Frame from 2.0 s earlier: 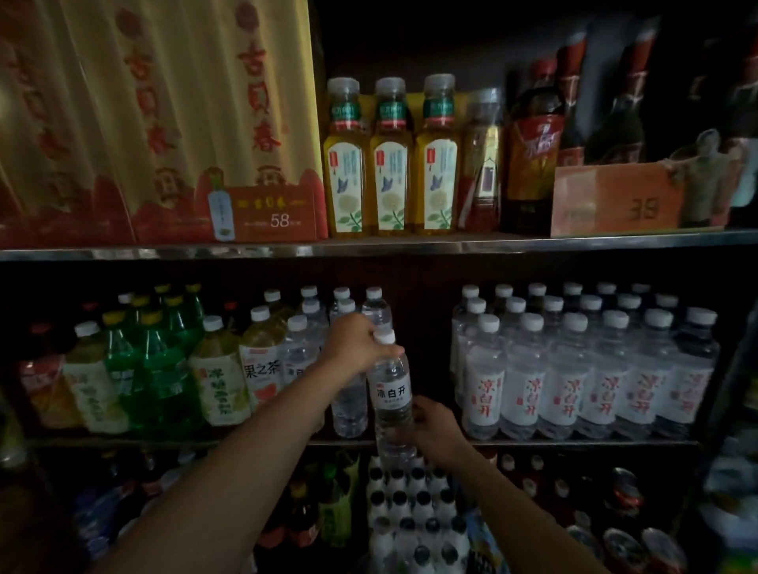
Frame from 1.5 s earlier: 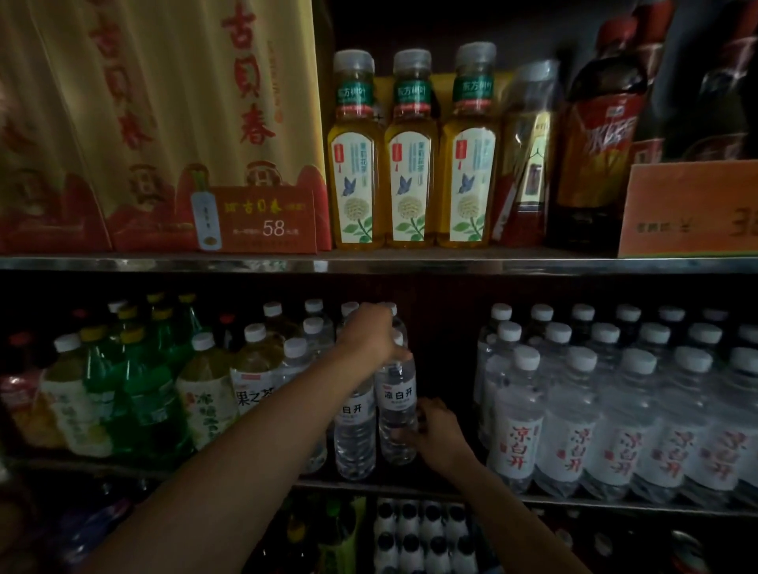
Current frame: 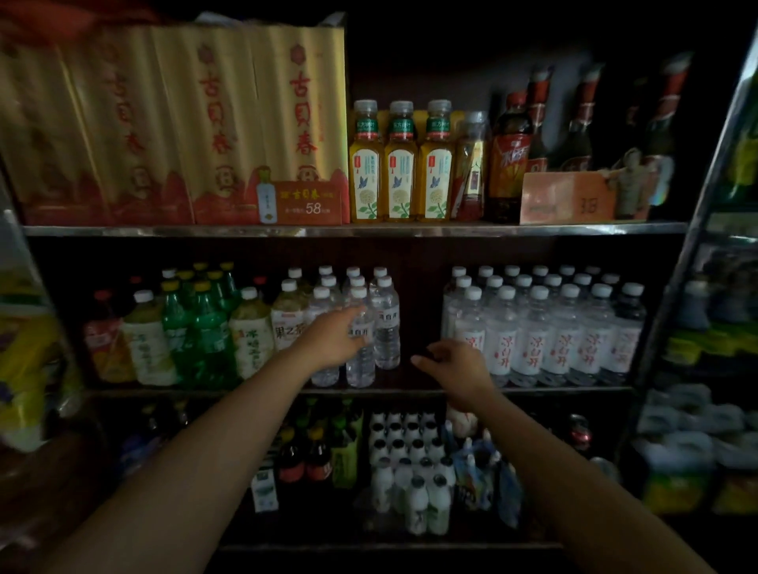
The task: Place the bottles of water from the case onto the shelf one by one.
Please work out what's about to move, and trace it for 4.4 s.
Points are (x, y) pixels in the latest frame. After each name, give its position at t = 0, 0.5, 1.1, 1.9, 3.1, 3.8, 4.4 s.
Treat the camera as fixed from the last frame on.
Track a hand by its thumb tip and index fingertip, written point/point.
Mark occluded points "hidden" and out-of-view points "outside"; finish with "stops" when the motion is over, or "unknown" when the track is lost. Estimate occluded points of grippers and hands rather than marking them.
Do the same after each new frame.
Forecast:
left hand: (369, 335)/(366, 303) (414, 466)/(392, 412) outside outside outside unknown
right hand: (413, 354)/(429, 346) (485, 483)/(506, 457) outside outside outside unknown

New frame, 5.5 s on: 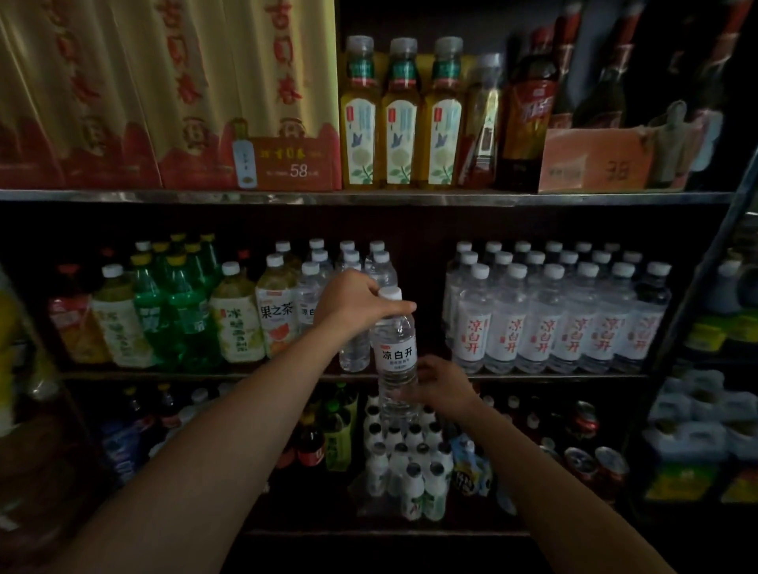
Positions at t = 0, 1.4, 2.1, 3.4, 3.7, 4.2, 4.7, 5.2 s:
clear water bottle with white cap: (394, 357) (385, 312) (385, 321) stops
left hand: (416, 306)/(367, 304) (397, 268)/(375, 240) (354, 359)/(343, 338) unknown
right hand: (391, 396)/(404, 372) (379, 345)/(399, 332) (401, 396)/(426, 374) unknown

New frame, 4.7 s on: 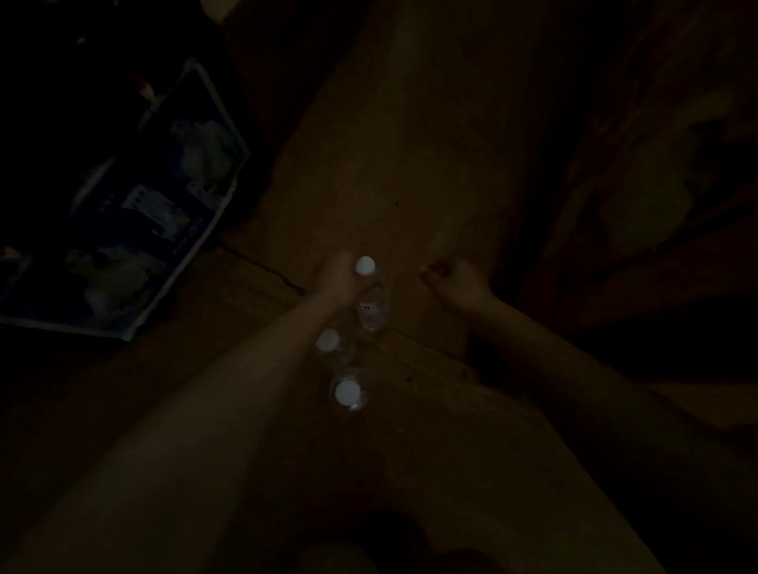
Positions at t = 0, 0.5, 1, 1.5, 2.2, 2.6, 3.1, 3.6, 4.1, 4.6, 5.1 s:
clear water bottle with white cap: (371, 296) (299, 179) hidden hidden hidden hidden hidden hidden hidden hidden hidden
left hand: (383, 274)/(370, 275) (317, 93)/(268, 134) unknown
right hand: (419, 265)/(426, 269) (377, 191)/(411, 169) unknown

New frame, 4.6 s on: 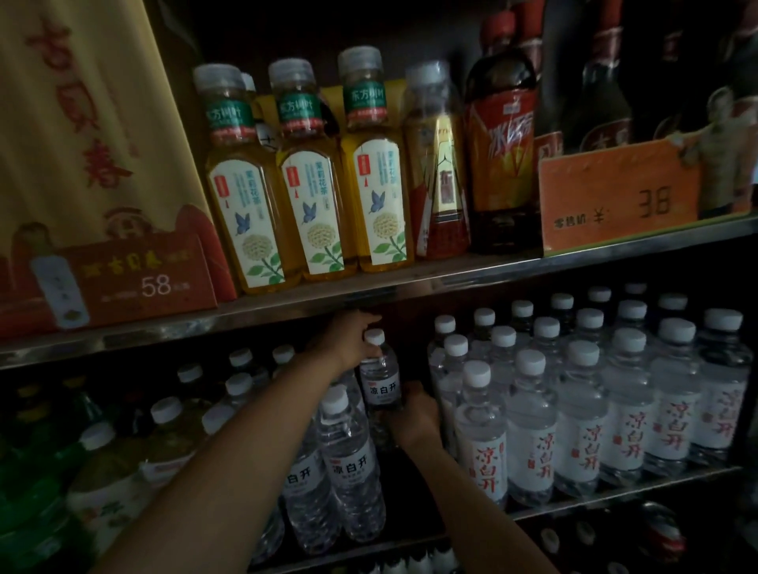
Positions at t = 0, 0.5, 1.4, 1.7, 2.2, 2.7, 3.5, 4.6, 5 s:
clear water bottle with white cap: (381, 388) (386, 375) (373, 339) stops
left hand: (382, 352)/(378, 313) (339, 362)/(312, 322) unknown
right hand: (379, 408)/(398, 392) (385, 418)/(391, 423) unknown

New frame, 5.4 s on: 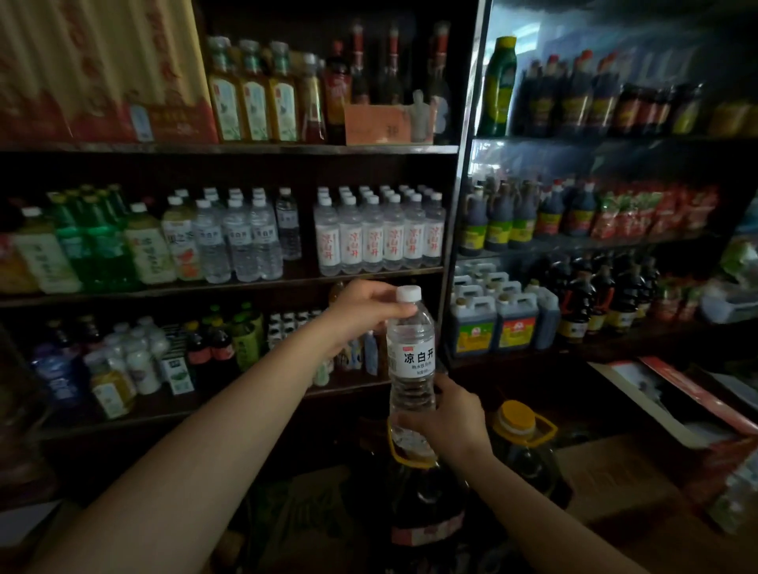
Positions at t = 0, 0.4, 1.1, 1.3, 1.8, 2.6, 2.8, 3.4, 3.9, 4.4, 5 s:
clear water bottle with white cap: (411, 368) (333, 295) (298, 245) (296, 240) (292, 237) (289, 229) stops
left hand: (417, 309)/(416, 301) (346, 244)/(336, 245) (304, 210)/(300, 203) (301, 210)/(298, 202) (294, 210)/(292, 204) (290, 203)/(288, 197) (290, 203)/(290, 199) (268, 205)/(265, 199) (280, 273)/(276, 277) (390, 356)/(384, 347) outside/(515, 569)
right hand: (392, 416)/(412, 383) (322, 337)/(340, 320) (293, 274)/(304, 262) (288, 268)/(301, 260) (290, 259)/(301, 255) (290, 253)/(301, 246) (291, 255)/(303, 242) (287, 244)/(298, 246) (308, 293)/(324, 292) (420, 387)/(435, 387) outside

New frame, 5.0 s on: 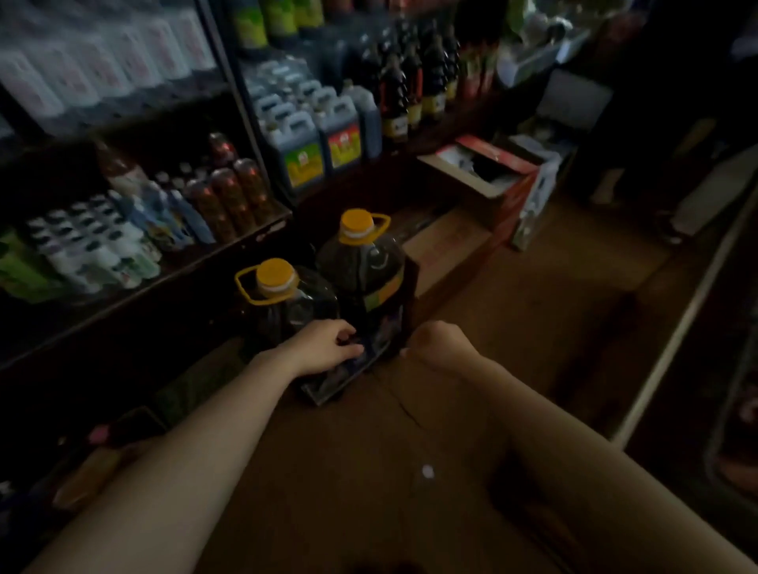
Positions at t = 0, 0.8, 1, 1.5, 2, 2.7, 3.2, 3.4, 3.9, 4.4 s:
clear water bottle with white cap: (425, 475) (425, 475) (429, 471) (427, 457) (423, 399) (170, 280) outside outside outside outside
left hand: (367, 346)/(357, 329) (418, 483)/(415, 460) (426, 482)/(427, 454) (430, 459)/(429, 444) (432, 367)/(413, 367) (195, 190)/(152, 227) outside outside outside outside
right hand: (401, 348)/(412, 348) (448, 465)/(448, 470) (448, 468)/(447, 475) (448, 453)/(445, 463) (425, 418)/(433, 379) (202, 317)/(234, 283) outside/(25, 192) outside outside outside

